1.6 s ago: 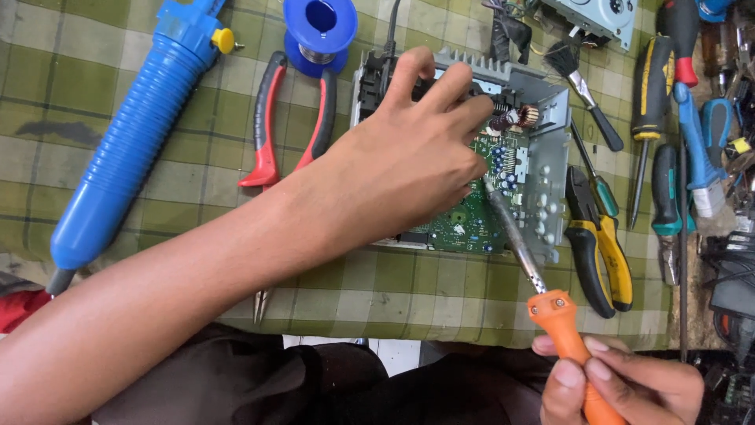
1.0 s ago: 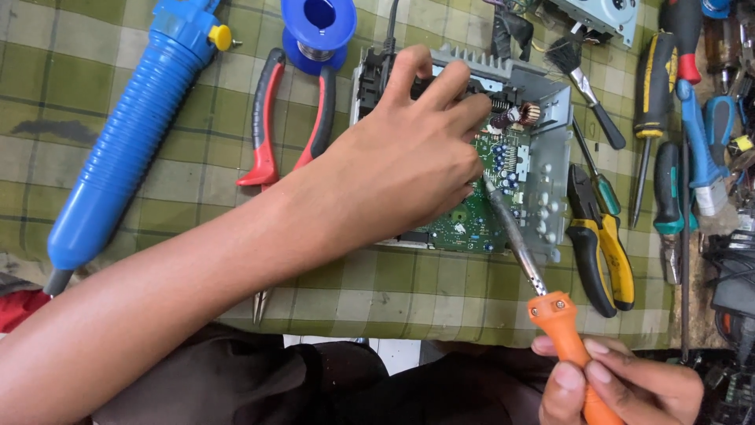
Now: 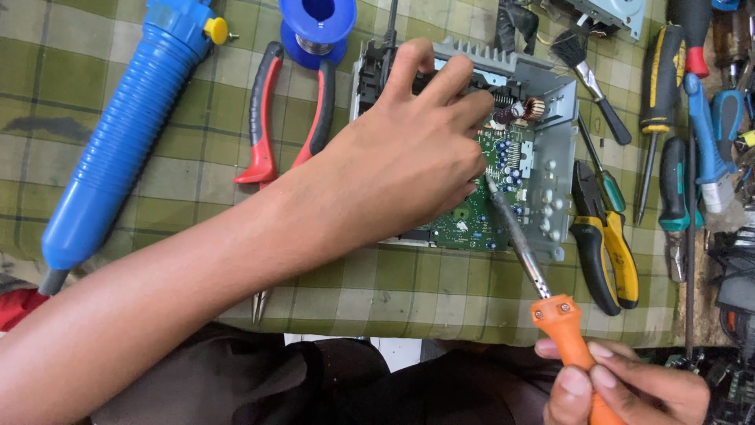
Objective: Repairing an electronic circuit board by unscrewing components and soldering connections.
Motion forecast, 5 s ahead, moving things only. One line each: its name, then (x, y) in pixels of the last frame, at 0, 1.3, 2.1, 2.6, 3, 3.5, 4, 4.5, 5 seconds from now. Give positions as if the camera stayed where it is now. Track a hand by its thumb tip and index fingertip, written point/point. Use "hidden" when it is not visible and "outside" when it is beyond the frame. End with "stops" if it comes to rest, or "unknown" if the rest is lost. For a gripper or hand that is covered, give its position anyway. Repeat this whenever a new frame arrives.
orange-handled soldering iron: (554, 312) (545, 311) (518, 319) (564, 331) (637, 332) (709, 344) stops
left hand: (464, 159)/(434, 174) (471, 173)/(439, 176) (476, 183)/(443, 177) (475, 183)/(442, 176) (475, 186)/(443, 171) (473, 190)/(444, 172) (470, 189)/(443, 175) (470, 193)/(442, 172) (459, 199)/(450, 169)
right hand: (579, 365)/(607, 351) (552, 368)/(576, 363) (508, 374)/(524, 370) (568, 384)/(601, 374) (688, 393)/(642, 352) (750, 416)/(710, 385) (749, 415)/(732, 375) (744, 413)/(742, 377) (751, 413)/(741, 375)

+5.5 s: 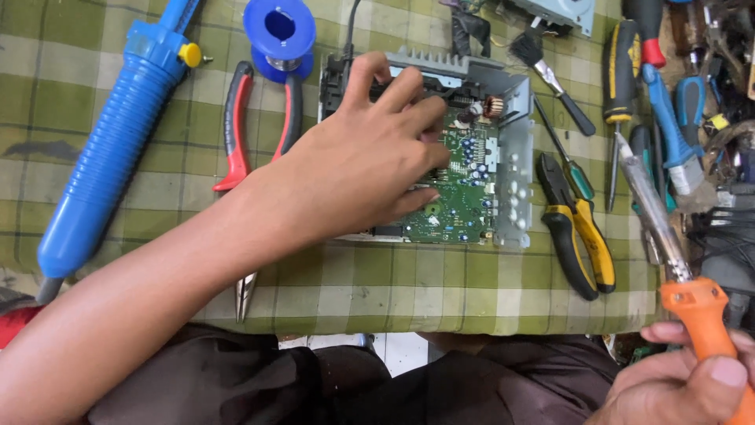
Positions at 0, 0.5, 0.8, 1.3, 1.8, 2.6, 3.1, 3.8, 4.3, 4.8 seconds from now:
orange-handled soldering iron: (692, 296) outside outside outside outside outside outside outside outside hidden
open metal chassis with green circuit board: (427, 150) (427, 150) (427, 150) (427, 150) (429, 158) (427, 206) (427, 207) (427, 208) (417, 218) (408, 221)
thin green-handled screwdriver: (564, 156) (564, 156) (564, 156) (564, 156) (564, 156) (564, 156) (564, 156) (564, 156) (601, 142) (506, 206)
left hand: (435, 197)/(418, 159) (464, 213)/(468, 176) (484, 223)/(487, 182) (480, 219)/(483, 178) (465, 206)/(467, 174) (434, 235)/(446, 214) (429, 189)/(412, 204) (457, 199)/(446, 183) (482, 174)/(469, 142) (445, 154)/(447, 88)
right hand: (733, 364)/(721, 327) outside outside outside (658, 55)/(680, 37) (573, 161)/(576, 169) (560, 152)/(564, 147) (579, 134)/(582, 114) (606, 133)/(598, 127) (513, 215)/(509, 219)

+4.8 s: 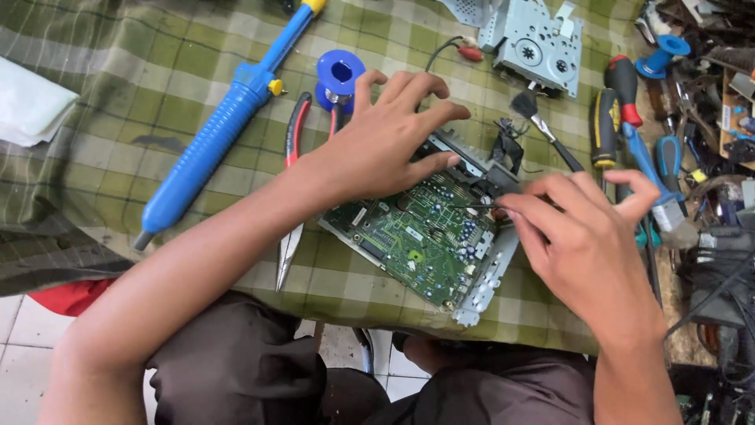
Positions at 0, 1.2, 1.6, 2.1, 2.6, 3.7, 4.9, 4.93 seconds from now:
thin green-handled screwdriver: (505, 208) (508, 208) (504, 209) (507, 212) (509, 213) (511, 223) stops
left hand: (459, 160)/(462, 115) (447, 168)/(442, 122) (448, 168)/(442, 120) (450, 167)/(444, 119) (451, 167)/(448, 122) (448, 168)/(441, 124) stops

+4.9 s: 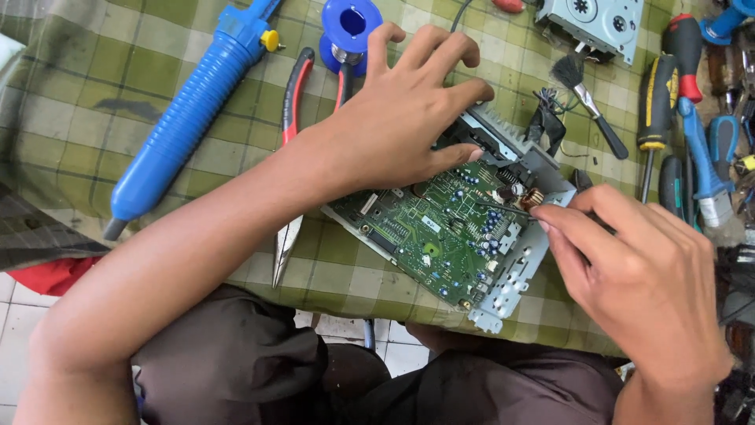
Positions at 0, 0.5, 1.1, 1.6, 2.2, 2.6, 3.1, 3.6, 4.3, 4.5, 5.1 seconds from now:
thin green-handled screwdriver: (537, 215) (538, 217) (538, 216) (549, 231) (531, 236) (528, 235) stops
right hand: (548, 213)/(541, 217) (546, 215)/(541, 220) (548, 215)/(538, 216) (547, 237)/(547, 232) (543, 244)/(538, 239) (537, 245)/(532, 235) (537, 244)/(536, 239) (539, 242)/(531, 238) (538, 244)/(527, 242) (537, 243)/(524, 240) (536, 245)/(531, 239)

